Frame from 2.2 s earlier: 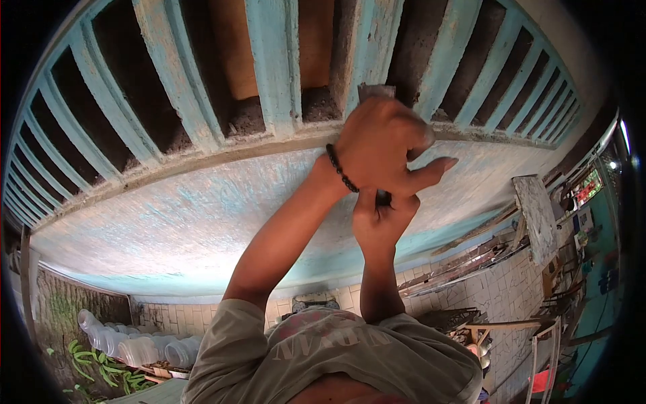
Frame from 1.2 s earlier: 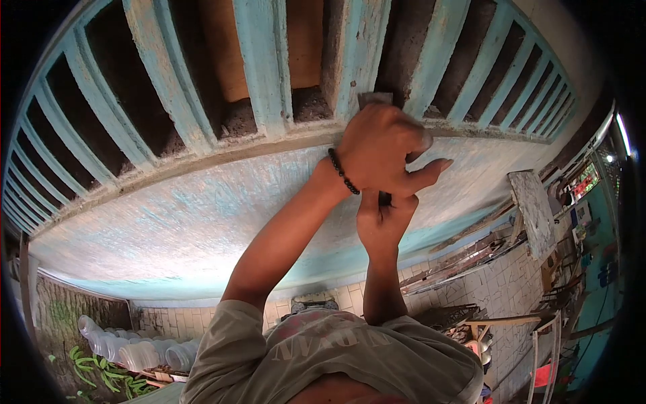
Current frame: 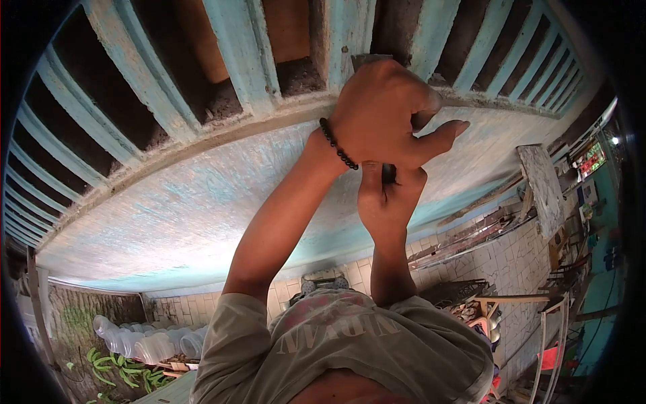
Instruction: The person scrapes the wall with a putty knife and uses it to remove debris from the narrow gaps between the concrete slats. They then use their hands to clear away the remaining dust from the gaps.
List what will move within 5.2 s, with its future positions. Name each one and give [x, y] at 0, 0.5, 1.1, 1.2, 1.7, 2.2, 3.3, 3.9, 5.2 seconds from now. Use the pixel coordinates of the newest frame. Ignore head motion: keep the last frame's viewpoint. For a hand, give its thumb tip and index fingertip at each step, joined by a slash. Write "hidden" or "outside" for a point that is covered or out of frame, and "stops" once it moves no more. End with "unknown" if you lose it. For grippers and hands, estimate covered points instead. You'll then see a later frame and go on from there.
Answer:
metal putty knife: [382, 117] [378, 130] [381, 117] [380, 128] [382, 123] [388, 90] [379, 90] [383, 78] [387, 94]
left hand: [448, 131]/[398, 129] [437, 140]/[392, 140] [447, 134]/[398, 130] [439, 142]/[393, 138] [443, 133]/[397, 132] [463, 105]/[410, 104] [461, 91]/[405, 89] [465, 81]/[404, 88] [455, 103]/[406, 102]
right hand: [368, 154]/[369, 149] [367, 162]/[369, 154] [366, 157]/[360, 157] [364, 164]/[359, 164] [367, 154]/[366, 153] [371, 130]/[368, 130] [371, 124]/[361, 126] [368, 118]/[362, 113] [377, 131]/[366, 128]

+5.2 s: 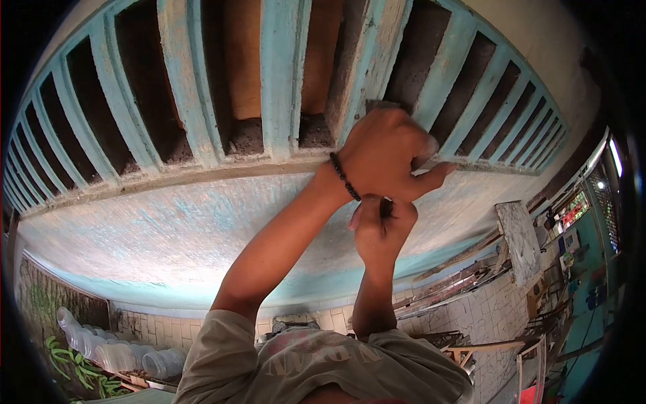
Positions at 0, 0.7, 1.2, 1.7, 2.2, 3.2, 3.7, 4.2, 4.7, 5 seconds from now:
metal putty knife: [385, 158] [390, 145] [390, 145] [425, 192] [426, 134] [393, 146] [401, 125] [404, 125] [408, 116] [406, 125]
left hand: [437, 168]/[399, 166] [450, 155]/[406, 151] [455, 153]/[412, 148] [352, 199]/[348, 197] [336, 177]/[335, 164] [329, 167]/[325, 170] [332, 166]/[328, 166] [329, 168]/[323, 171] stops
right hand: [373, 187]/[364, 184] [376, 173]/[370, 174] [377, 172]/[374, 171] [411, 212]/[420, 191] [410, 158]/[426, 124] [385, 172]/[391, 130] [390, 151]/[397, 109] [394, 146]/[401, 104] [400, 146]/[404, 100] [398, 153]/[403, 107]

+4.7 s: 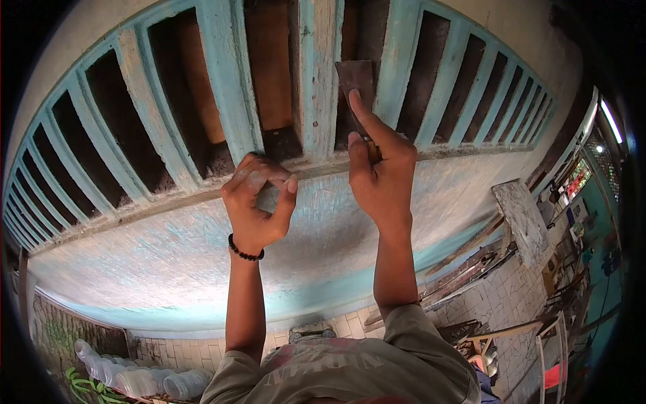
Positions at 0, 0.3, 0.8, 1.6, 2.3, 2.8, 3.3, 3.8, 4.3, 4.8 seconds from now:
metal putty knife: [363, 113] [363, 123] [362, 123] [364, 103] [368, 90] [365, 91] [362, 91] [363, 67] [367, 79] [369, 54]
right hand: [361, 145]/[355, 98] [360, 152]/[355, 105] [358, 151]/[353, 103] [360, 127]/[355, 81] [365, 123]/[357, 75] [362, 121]/[355, 71] [359, 122]/[353, 73] [358, 97]/[354, 48] [361, 105]/[357, 59] [365, 89]/[358, 43]

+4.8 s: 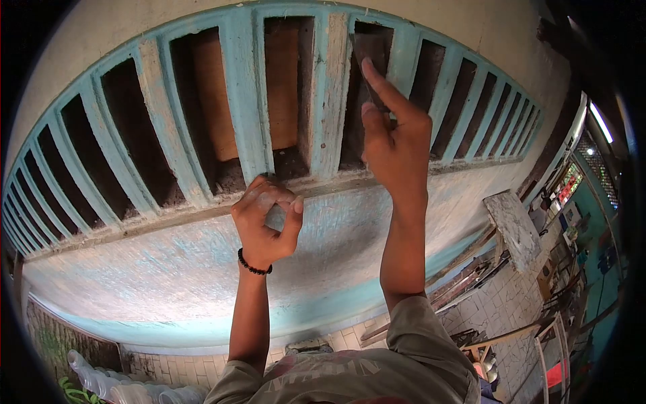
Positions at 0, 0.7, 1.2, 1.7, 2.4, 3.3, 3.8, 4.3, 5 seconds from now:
metal putty knife: [376, 83] [376, 88] [373, 73] [370, 80] [375, 85] [376, 90] [375, 77] [373, 94] [368, 72]
left hand: [298, 199]/[292, 205] [299, 199]/[293, 207] [295, 199]/[290, 207] [295, 199]/[290, 207] [296, 197]/[289, 207] [296, 214]/[290, 207] [294, 213]/[289, 205] stops
right hand: [371, 115]/[365, 72] [370, 118]/[366, 75] [363, 102]/[361, 57] [362, 105]/[361, 60] [375, 108]/[365, 61] [375, 120]/[368, 74] [373, 107]/[365, 57] [366, 122]/[362, 77] [359, 108]/[358, 55]

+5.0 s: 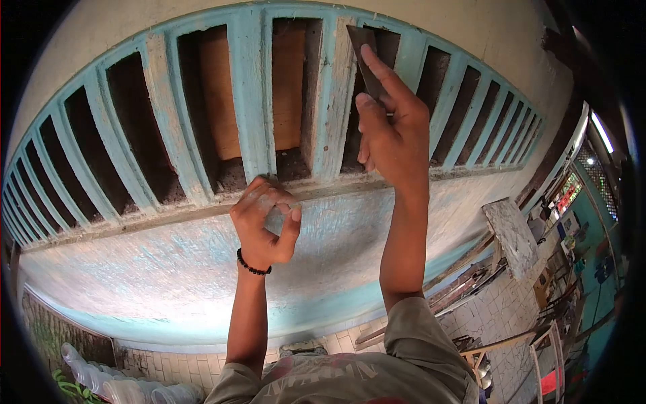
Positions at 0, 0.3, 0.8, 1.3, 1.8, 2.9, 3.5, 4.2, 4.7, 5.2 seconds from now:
metal putty knife: [373, 77] [350, 159] [349, 135] [356, 111] [354, 128] [350, 144] [353, 129] [352, 120] [353, 135] [348, 149]
right hand: [364, 112]/[364, 59] [347, 177]/[347, 131] [340, 157]/[353, 106] [351, 141]/[358, 89] [352, 155]/[358, 105] [344, 168]/[354, 119] [348, 154]/[358, 103] [345, 150]/[354, 101] [346, 155]/[356, 108] [343, 172]/[351, 126]

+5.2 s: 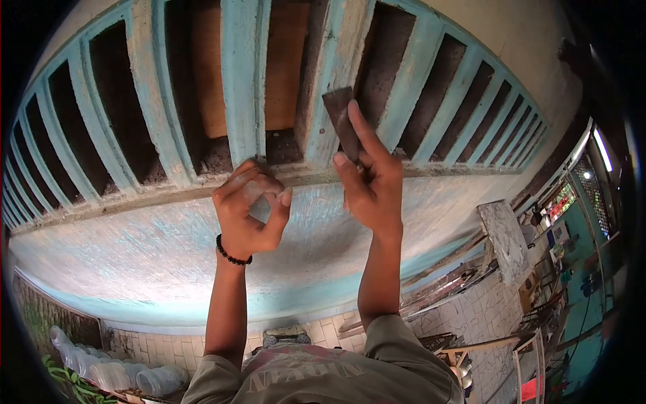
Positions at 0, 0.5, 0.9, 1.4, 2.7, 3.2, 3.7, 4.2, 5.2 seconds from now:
metal putty knife: [347, 134] [338, 171] [335, 178] [340, 158] [345, 193] [350, 185] [352, 192] [347, 198] [355, 184]
left hand: [284, 191]/[278, 198] [287, 190]/[281, 198] [290, 190]/[281, 196] [289, 190]/[282, 196] [310, 202]/[309, 200] [338, 203]/[350, 218] [336, 212]/[350, 221] [330, 216]/[350, 218] [338, 211]/[353, 203]
right hand: [339, 158]/[353, 109] [328, 194]/[342, 144] [328, 193]/[343, 148] [333, 181]/[346, 132] [342, 206]/[347, 173] [348, 199]/[352, 167] [346, 210]/[353, 176] [344, 216]/[347, 179] [353, 202]/[360, 167]

